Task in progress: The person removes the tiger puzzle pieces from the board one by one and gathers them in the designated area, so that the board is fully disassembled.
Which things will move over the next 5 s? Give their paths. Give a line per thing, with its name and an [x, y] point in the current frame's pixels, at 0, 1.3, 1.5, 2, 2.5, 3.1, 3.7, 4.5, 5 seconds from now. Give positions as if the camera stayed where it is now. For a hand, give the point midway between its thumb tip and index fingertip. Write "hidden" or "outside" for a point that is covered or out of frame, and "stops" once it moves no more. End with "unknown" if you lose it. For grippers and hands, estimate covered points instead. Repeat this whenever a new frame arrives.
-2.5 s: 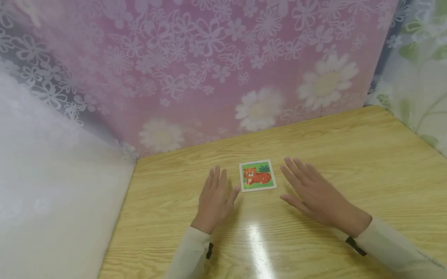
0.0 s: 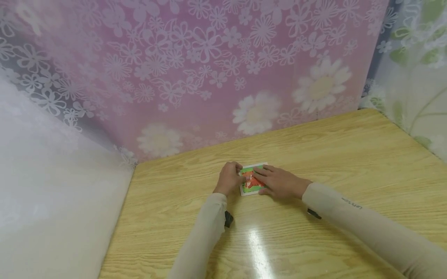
green and orange puzzle piece (tiger ear corner): [245, 171] [246, 171] [246, 171] [244, 171] [233, 171] [211, 177] [206, 181] stops
left hand: [250, 173] [251, 172] [249, 171] [246, 169] [234, 168] [213, 174] [208, 178] [209, 177] [228, 175]

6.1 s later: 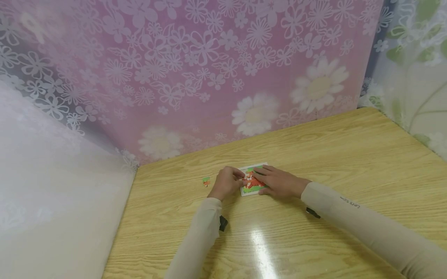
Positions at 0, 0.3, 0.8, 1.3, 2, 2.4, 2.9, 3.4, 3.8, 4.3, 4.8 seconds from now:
orange and white puzzle piece (tiger face): [248, 180] [248, 180] [247, 179] [247, 179] [247, 179] [245, 177] [228, 178] [215, 184] [210, 188] [207, 191] [208, 191]
left hand: [251, 179] [250, 179] [250, 179] [250, 179] [249, 175] [244, 174] [229, 175] [217, 179] [211, 182] [209, 187] [210, 188]

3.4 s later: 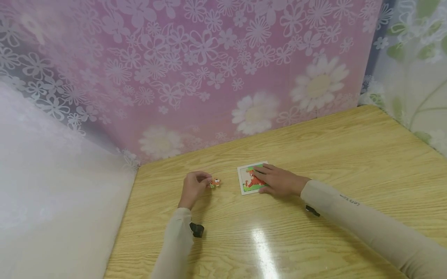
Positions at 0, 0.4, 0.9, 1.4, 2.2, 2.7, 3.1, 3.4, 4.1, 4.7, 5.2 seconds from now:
orange and white puzzle piece (tiger face): [215, 183] [210, 187] [207, 190] stops
left hand: [217, 178] [211, 181] [209, 186] [211, 187] [211, 186] [221, 181] [239, 182] [248, 185] stops

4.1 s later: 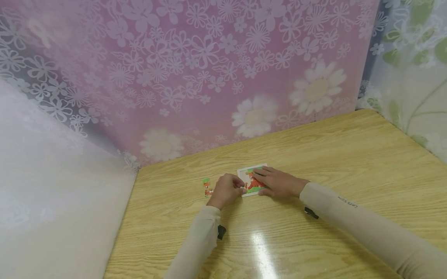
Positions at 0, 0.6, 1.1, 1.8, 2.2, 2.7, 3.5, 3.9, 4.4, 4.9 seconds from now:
green and orange puzzle piece (tiger paws corner): [249, 189] [248, 189] [248, 188] [237, 186] [226, 187] [215, 189] [209, 201] stops
left hand: [250, 188] [249, 188] [249, 186] [239, 183] [227, 185] [217, 188] [210, 197] stops

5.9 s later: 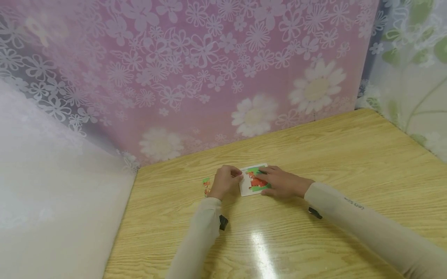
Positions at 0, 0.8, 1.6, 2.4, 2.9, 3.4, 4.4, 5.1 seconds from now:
mostly green puzzle edge piece: [253, 170] [253, 170] [252, 170] [234, 173] [222, 175] [218, 178] stops
left hand: [247, 175] [252, 173] [252, 172] [234, 173] [223, 174] [218, 177] [222, 176] [247, 173]

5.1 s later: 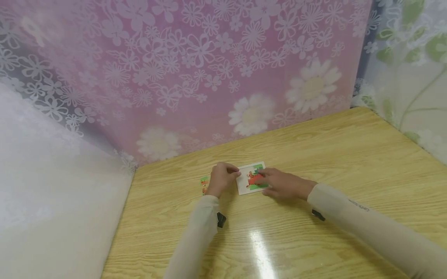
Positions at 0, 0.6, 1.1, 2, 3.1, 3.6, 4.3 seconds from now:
orange puzzle piece (tiger body): [253, 178] [253, 178] [253, 178] [252, 178] [233, 179] [222, 184] [218, 188]
left hand: [244, 172] [253, 175] [253, 176] [253, 173] [234, 173] [223, 178] [220, 184]

